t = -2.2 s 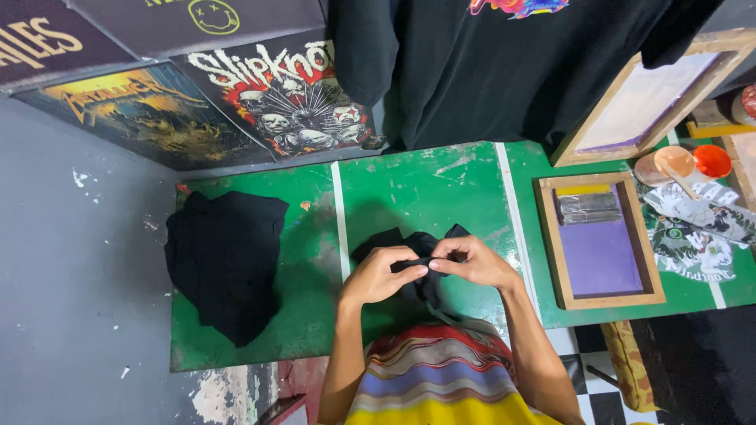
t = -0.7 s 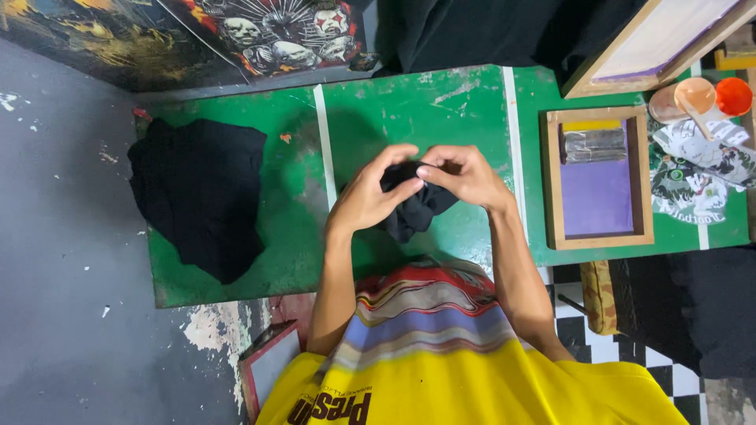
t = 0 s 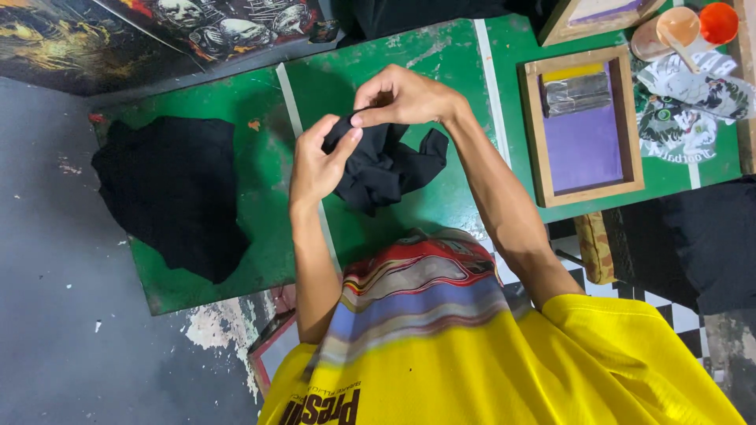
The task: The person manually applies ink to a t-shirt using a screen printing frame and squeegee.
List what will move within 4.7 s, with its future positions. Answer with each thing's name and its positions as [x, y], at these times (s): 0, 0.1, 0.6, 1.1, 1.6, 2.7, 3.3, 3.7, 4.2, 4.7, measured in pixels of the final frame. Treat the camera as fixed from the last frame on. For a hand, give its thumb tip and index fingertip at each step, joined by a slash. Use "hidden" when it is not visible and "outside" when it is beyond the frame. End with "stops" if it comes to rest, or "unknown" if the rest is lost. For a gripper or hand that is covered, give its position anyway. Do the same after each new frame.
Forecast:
black t-shirt: [382, 163] [379, 162] [391, 160] [382, 156] [380, 150] [386, 131] [385, 153] [385, 154] [375, 154] [379, 167]
left hand: [357, 131]/[349, 136] [347, 129]/[342, 141] [376, 135]/[359, 123] [342, 126]/[341, 135] [330, 116]/[327, 123] [352, 127]/[354, 149] [361, 143]/[354, 123] [351, 147]/[395, 154] [335, 160]/[328, 127] [352, 175]/[347, 153]
right hand: [356, 123]/[361, 125] [359, 122]/[364, 121] [364, 126]/[378, 128] [376, 119]/[389, 119] [384, 127]/[403, 126] [391, 66]/[385, 37] [407, 80]/[414, 72] [400, 182]/[387, 202] [449, 149]/[413, 129] [393, 187]/[416, 194]

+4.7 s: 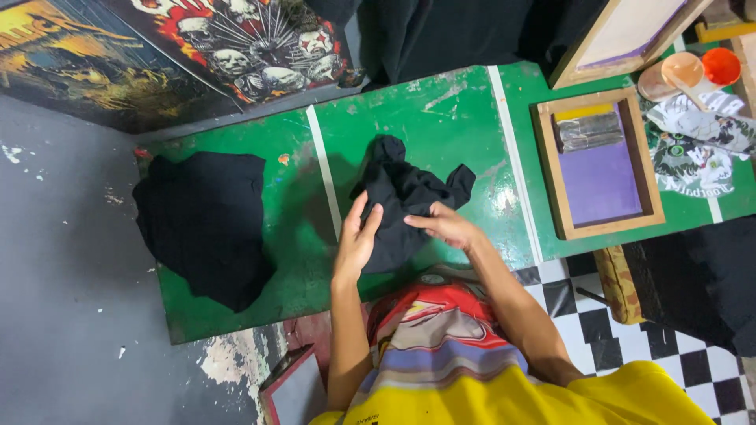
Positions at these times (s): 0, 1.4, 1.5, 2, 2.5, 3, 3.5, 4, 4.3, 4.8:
black t-shirt: [402, 203] [408, 191] [407, 191] [420, 195] [428, 208] [429, 208] [424, 230] [415, 223] [405, 221] [392, 210]
left hand: [380, 207]/[374, 189] [394, 226]/[375, 208] [393, 225]/[364, 211] [408, 216]/[380, 203] [416, 243]/[393, 227] [400, 259]/[401, 233] [383, 249]/[387, 241] [398, 226]/[399, 241] [385, 218]/[397, 228] [365, 224]/[359, 208]
right hand: [413, 222]/[434, 230] [402, 222]/[405, 217] [405, 218]/[410, 216] [443, 202]/[441, 204] [477, 201]/[475, 207] [494, 226]/[478, 202] [457, 251]/[453, 253] [419, 233]/[419, 211] [393, 223]/[395, 213] [380, 222]/[384, 213]

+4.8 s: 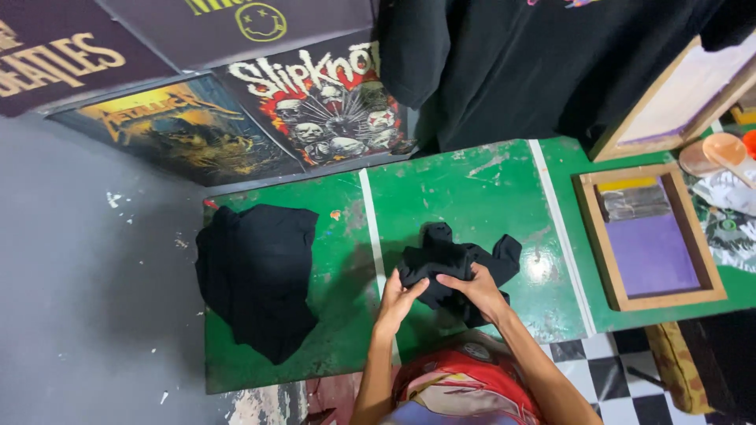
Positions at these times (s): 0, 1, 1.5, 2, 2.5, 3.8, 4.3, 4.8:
black t-shirt: [452, 268] [480, 267] [498, 263] [498, 256] [487, 261] [484, 248] [486, 262] [489, 261]
left hand: [426, 281]/[419, 265] [473, 285]/[450, 249] [500, 292]/[494, 278] [485, 273]/[478, 256] [481, 275]/[470, 254] [475, 268]/[476, 263] [453, 248]/[448, 241] [438, 244]/[432, 238]
right hand: [441, 280]/[443, 271] [491, 273]/[485, 269] [510, 290]/[501, 281] [486, 281]/[487, 272] [488, 284]/[485, 282] [480, 256]/[510, 231] [520, 227]/[516, 220] [518, 225]/[514, 214]

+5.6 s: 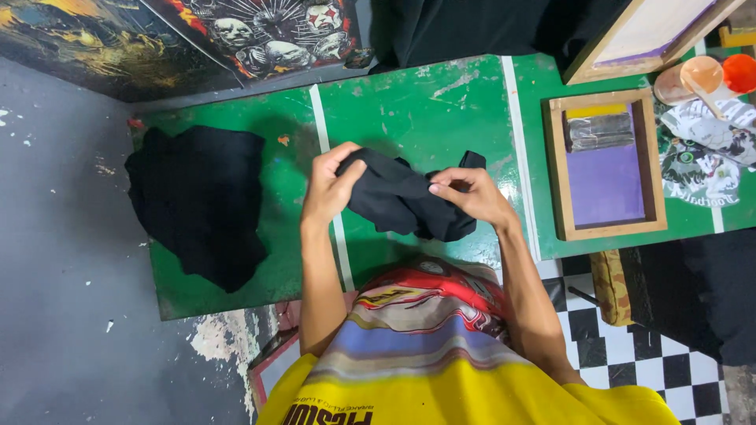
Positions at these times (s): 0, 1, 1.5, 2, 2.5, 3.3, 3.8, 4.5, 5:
black t-shirt: [409, 201] [420, 215] [474, 179] [431, 187] [426, 201] [414, 200] [410, 195] [407, 194] [402, 201]
left hand: [363, 163]/[366, 160] [410, 195]/[404, 203] [459, 192]/[459, 182] [403, 225]/[415, 201] [392, 240]/[383, 223] [411, 217]/[407, 210] [415, 223]/[414, 206] [430, 221]/[426, 215] [467, 238]/[457, 211]
right hand: [434, 190]/[433, 187] [433, 223]/[432, 225] [503, 152]/[514, 153] [501, 180]/[514, 181] [483, 234]/[488, 230] [433, 229]/[429, 221] [425, 216]/[424, 219] [433, 219]/[435, 215] [437, 203]/[439, 201]

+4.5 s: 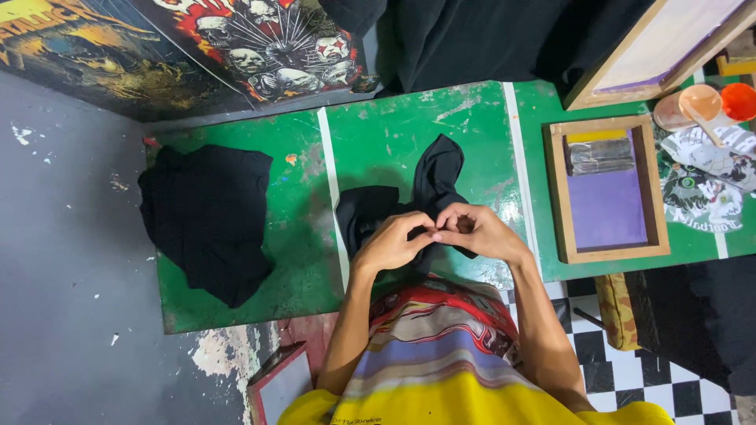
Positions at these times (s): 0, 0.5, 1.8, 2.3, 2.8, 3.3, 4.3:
left hand: [435, 236]/[432, 230] [472, 254]/[462, 226] [418, 234]/[417, 222] [414, 246]/[405, 238] [414, 240]/[411, 227] [412, 240]/[406, 233] [425, 255]/[422, 247]
right hand: [439, 234]/[440, 230] [443, 218]/[445, 217] [438, 227]/[442, 226] [431, 232]/[431, 232] [428, 236]/[425, 231] [432, 238]/[434, 235] [443, 249]/[448, 249]

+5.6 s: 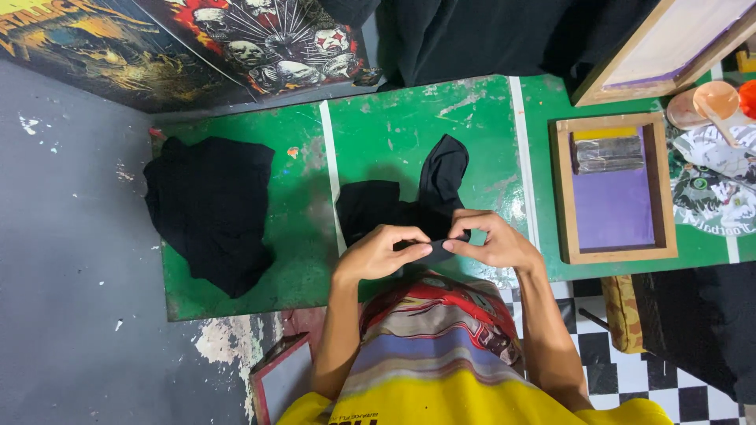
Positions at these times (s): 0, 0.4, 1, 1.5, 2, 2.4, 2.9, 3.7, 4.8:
left hand: [427, 251]/[429, 245] [421, 258]/[422, 253] [420, 254]/[401, 252] [419, 262]/[417, 250] [419, 249]/[414, 243] [411, 246]/[405, 244] [412, 242]/[409, 240] [427, 228]/[420, 222] [407, 229]/[402, 223]
right hand: [446, 247]/[453, 243] [443, 264]/[449, 262] [442, 258]/[447, 254] [445, 256]/[448, 256] [439, 251]/[441, 251] [445, 251]/[451, 253] [448, 240]/[451, 240] [435, 216]/[437, 214] [433, 236]/[437, 237]

